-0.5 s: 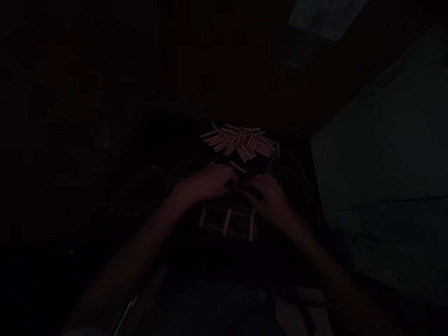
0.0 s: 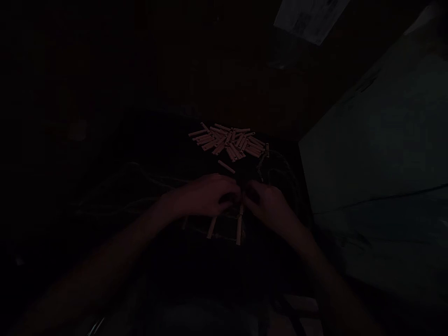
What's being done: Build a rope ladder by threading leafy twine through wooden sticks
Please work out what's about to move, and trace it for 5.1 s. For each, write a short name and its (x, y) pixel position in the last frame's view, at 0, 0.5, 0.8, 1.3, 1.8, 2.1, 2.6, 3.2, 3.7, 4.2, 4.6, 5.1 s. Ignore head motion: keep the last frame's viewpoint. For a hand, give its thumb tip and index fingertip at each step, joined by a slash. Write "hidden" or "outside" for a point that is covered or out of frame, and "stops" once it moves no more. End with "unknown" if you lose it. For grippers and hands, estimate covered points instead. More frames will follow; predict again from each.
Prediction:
leafy twine strand: (240, 192) (244, 195) (244, 195) (244, 193) (242, 189) (241, 188) (240, 188) (239, 187) (225, 195) (223, 199) stops
left hand: (230, 201)/(236, 205) (237, 217)/(249, 222) (235, 225)/(240, 226) (236, 216)/(240, 218) (236, 214)/(238, 210) (235, 214)/(235, 210) (235, 213)/(235, 209) (236, 213)/(234, 208) (219, 194)/(221, 195) (220, 202)/(217, 205) (218, 204)/(215, 205) (221, 202)/(221, 206)
right hand: (244, 197)/(242, 193) (245, 196)/(243, 194) (246, 199)/(241, 193) (246, 196)/(240, 192) (246, 194)/(241, 189) (245, 194)/(240, 189) (243, 193)/(239, 189) (243, 193)/(239, 188) (234, 199)/(234, 196) (226, 205)/(223, 201) (226, 203)/(226, 204) (228, 202)/(228, 203)

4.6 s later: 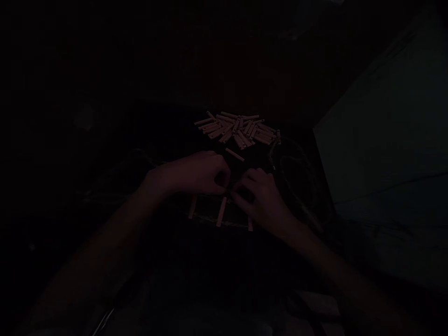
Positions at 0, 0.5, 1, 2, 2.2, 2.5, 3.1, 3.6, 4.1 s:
leafy twine strand: (230, 189) (232, 187) (239, 175) (257, 160) (255, 160) (252, 163) (250, 163) stops
left hand: (225, 192)/(222, 194) (228, 189)/(228, 194) (238, 172)/(236, 178) (256, 163)/(256, 162) (256, 163)/(258, 163) (254, 164)/(258, 159) (253, 163)/(254, 159) (252, 164)/(250, 155) (251, 164)/(250, 156)
right hand: (233, 192)/(234, 193) (236, 191)/(236, 191) (242, 180)/(239, 180) (264, 160)/(259, 159) (260, 165)/(255, 162) (259, 168)/(252, 163) (256, 170)/(249, 165) (251, 168)/(254, 164) (251, 168)/(250, 168)

